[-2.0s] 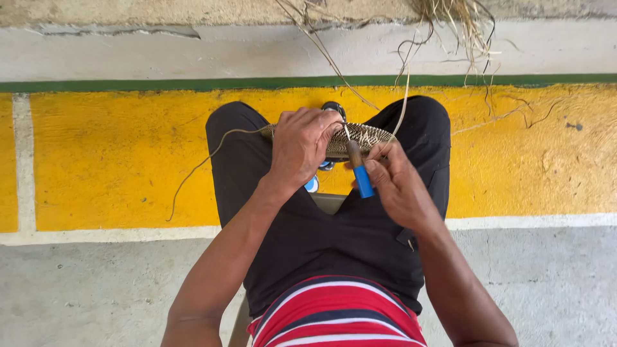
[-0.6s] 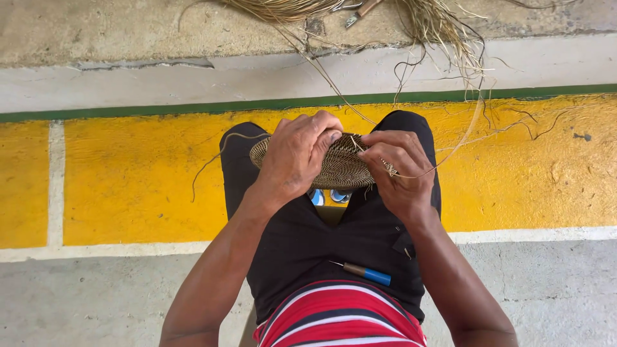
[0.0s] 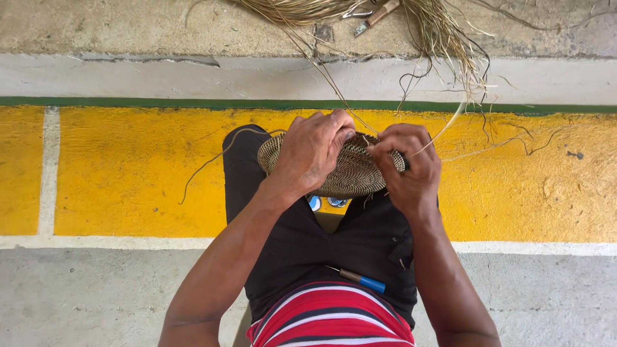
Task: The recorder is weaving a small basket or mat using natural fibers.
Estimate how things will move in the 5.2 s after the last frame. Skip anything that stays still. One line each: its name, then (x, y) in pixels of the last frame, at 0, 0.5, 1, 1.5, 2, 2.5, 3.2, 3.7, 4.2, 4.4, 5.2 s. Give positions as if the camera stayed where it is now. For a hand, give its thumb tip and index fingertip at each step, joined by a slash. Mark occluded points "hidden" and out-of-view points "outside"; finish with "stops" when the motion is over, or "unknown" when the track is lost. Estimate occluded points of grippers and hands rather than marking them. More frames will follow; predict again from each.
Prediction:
oval woven fiber basket: (331, 166) (339, 176) (345, 163) (344, 165) (341, 168) (335, 168) (337, 168) (361, 170) (357, 168) (357, 164) (338, 183)
thin pale fiber strand: (439, 133) (382, 215) (380, 116) (407, 87) (392, 115) (417, 113) (394, 165) (350, 147) (345, 125) (338, 118) (364, 167)
left hand: (354, 134)/(348, 130) (362, 174)/(358, 165) (361, 146)/(367, 139) (361, 147)/(367, 139) (366, 144)/(365, 142) (361, 158)/(364, 137) (347, 157)/(367, 142) (352, 159)/(367, 150) (349, 162)/(363, 150) (346, 158)/(361, 147) (311, 185)/(313, 166)
right hand: (368, 149)/(378, 144) (366, 163)/(358, 162) (432, 16)/(420, 22) outside (556, 33)/(561, 3) (370, 155)/(375, 149) (368, 172)/(368, 155) (358, 124)/(354, 127) (363, 71)/(372, 93) (362, 24)/(364, 41) (372, 194)/(371, 181)

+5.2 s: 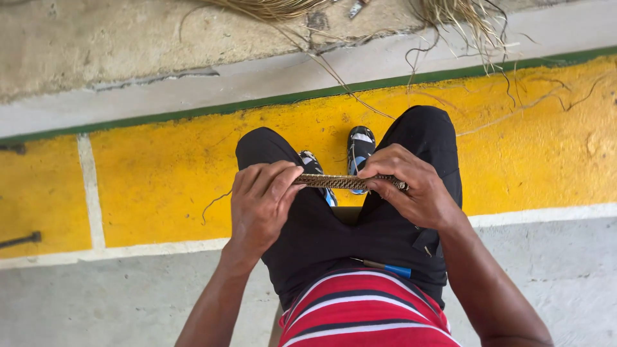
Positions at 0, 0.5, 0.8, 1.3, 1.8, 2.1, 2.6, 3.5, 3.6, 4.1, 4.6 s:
oval woven fiber basket: (330, 181) (322, 181) (323, 174) (317, 178) (315, 178) (311, 180) (327, 188) (338, 182) (335, 180) (331, 169) (326, 170)
thin pale fiber strand: (355, 159) hidden hidden hidden hidden hidden hidden (355, 165) (368, 170) (346, 140) (444, 133)
long brown core fiber: (217, 199) (152, 177) (151, 181) (120, 129) (116, 134) (139, 158) (214, 183) (192, 197) (199, 183) (153, 150) (170, 181)
left hand: (303, 187)/(300, 168) (293, 163)/(294, 154) (293, 165)/(292, 156) (313, 140)/(309, 123) (313, 146)/(302, 141) (322, 143)/(316, 136) (314, 218)/(309, 200) (336, 186)/(343, 168) (332, 174)/(345, 160) (333, 156)/(329, 149) (334, 151)/(342, 139)
right hand: (368, 186)/(363, 174) (367, 179)/(354, 173) (361, 168)/(347, 153) (359, 174)/(340, 161) (354, 178)/(335, 163) (341, 184)/(326, 170) (378, 214)/(376, 197) (376, 180)/(370, 148) (376, 171)/(372, 135) (339, 123)/(330, 122) (389, 116)/(385, 119)

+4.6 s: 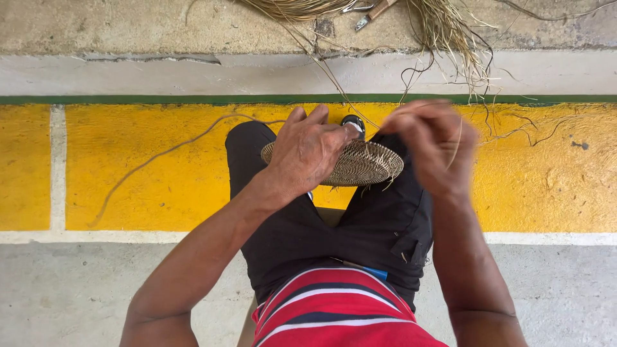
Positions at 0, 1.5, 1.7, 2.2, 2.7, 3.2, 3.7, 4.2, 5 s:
oval woven fiber basket: (334, 162) (331, 163) (332, 164) (334, 166) (348, 163) (348, 161) (340, 159) (341, 156) (331, 162)
thin pale fiber strand: (457, 140) (394, 132) (390, 135) (384, 140) (361, 185) (366, 187) (375, 146) (360, 122) (390, 122)
long brown core fiber: (178, 147) (158, 138) (163, 134) (164, 150) (192, 154) (191, 148) (178, 146) (199, 148) (194, 142)
left hand: (345, 144)/(354, 134) (341, 140)/(356, 133) (344, 143)/(359, 133) (343, 146)/(356, 137) (337, 160)/(363, 148) (334, 161)/(365, 148) (348, 148)/(354, 127) (347, 146)/(352, 133) (340, 140)/(355, 126)
right hand: (407, 117)/(403, 119) (357, 149)/(365, 142) (358, 151)/(363, 143) (354, 154)/(362, 147) (357, 147)/(348, 139) (359, 150)/(349, 141) (363, 116)/(354, 116) (350, 25)/(342, 18) (366, 152)/(371, 151)

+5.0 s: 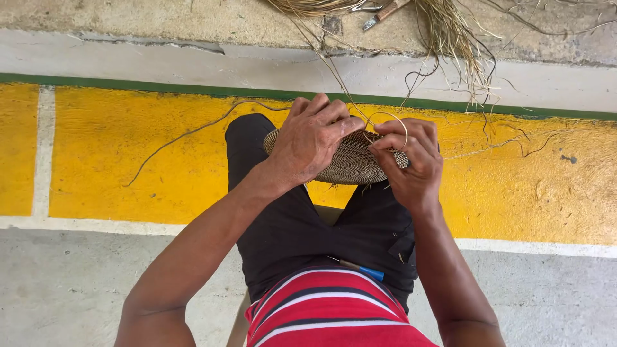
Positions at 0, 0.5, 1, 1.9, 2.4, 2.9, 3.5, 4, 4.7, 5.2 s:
oval woven fiber basket: (336, 157) (338, 158) (338, 159) (349, 170) (346, 163) (351, 147) (334, 162) (339, 163) (343, 163) (338, 164)
thin pale fiber strand: (397, 120) (398, 117) (389, 131) (372, 170) (356, 129) (359, 132) (362, 136) (366, 135) (358, 143) hidden
long brown core fiber: (198, 129) (190, 133) (199, 134) (217, 145) (230, 147) (218, 119) (199, 151) (208, 156) (183, 143) (174, 157)
left hand: (346, 135)/(361, 122) (349, 137)/(365, 123) (344, 147)/(364, 128) (352, 165)/(356, 153) (346, 156)/(354, 147) (357, 145)/(364, 135) (352, 140)/(354, 133) (337, 146)/(362, 129) (342, 148)/(349, 135) (348, 148)/(348, 136)
right hand: (372, 149)/(378, 147) (367, 140)/(370, 135) (365, 142)/(372, 136) (374, 139)/(366, 136) (320, 28)/(318, 29) outside/(419, 0) (370, 139)/(362, 130) (365, 142)/(361, 133) (365, 150)/(365, 141) (371, 150)/(369, 141)

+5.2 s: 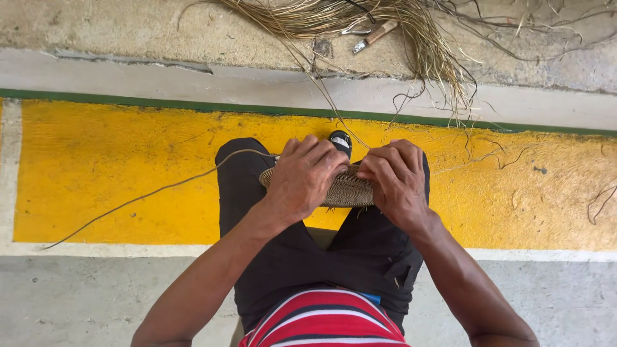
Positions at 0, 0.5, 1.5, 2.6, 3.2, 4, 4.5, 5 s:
oval woven fiber basket: (332, 186) (327, 185) (335, 199) stops
small wooden-handled knife: (376, 36) (376, 36) (376, 36) (376, 36) (373, 46) (347, 127) (348, 136) (348, 134)
long tan fiber strand: hidden (328, 64) (334, 83) (359, 181) (412, 186) (355, 235) stops
long brown core fiber: (164, 188) (206, 179) stops
left hand: (344, 173)/(343, 161) (344, 183)/(341, 169) (335, 174)/(329, 167) (308, 119)/(321, 125) (314, 140)/(321, 149) (329, 140)/(326, 136) (328, 153)/(325, 147) (326, 154)/(323, 149)
right hand: (365, 173)/(364, 165) (349, 67)/(349, 69) (342, 78)/(345, 78) (420, 228)/(419, 223) (373, 55)/(365, 50) (356, 133)/(345, 115) (348, 139)/(348, 124) (349, 137)/(348, 121)

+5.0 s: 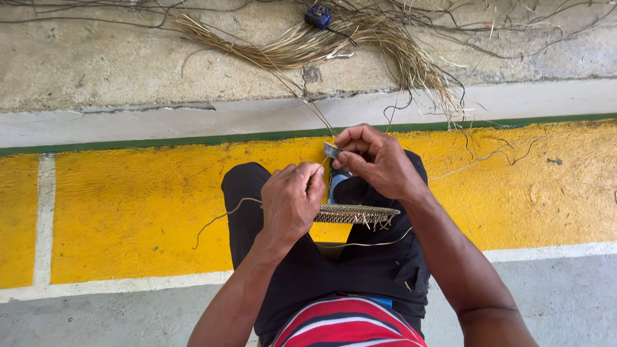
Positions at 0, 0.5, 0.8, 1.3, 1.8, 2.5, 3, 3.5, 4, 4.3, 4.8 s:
small wooden-handled knife: (337, 154) (376, 129) (344, 161) (336, 158) (352, 159) (374, 159) (343, 141) (352, 149) (344, 148) (346, 151) (341, 85)
long tan fiber strand: (357, 245) (353, 248) (340, 273) (334, 277) (336, 277) (343, 272) (353, 267) (353, 272) (352, 268) (352, 265) (357, 261)
left hand: (321, 174)/(318, 170) (319, 176)/(316, 172) (318, 168)/(324, 177) (317, 174)/(325, 188) (317, 176)/(323, 190) (323, 173)/(325, 182) (323, 171)/(319, 173) (322, 178)/(317, 180) (323, 178)/(318, 177) (320, 179)/(315, 176) (318, 193)/(316, 188)
right hand: (341, 157)/(339, 142) (378, 135)/(373, 126) (351, 161)/(342, 153) (343, 159)/(339, 147) (365, 140)/(364, 132) (360, 137)/(353, 132) (342, 150)/(343, 137) (352, 155)/(347, 137) (343, 158)/(343, 141) (353, 159)/(347, 147) (337, 89)/(341, 91)

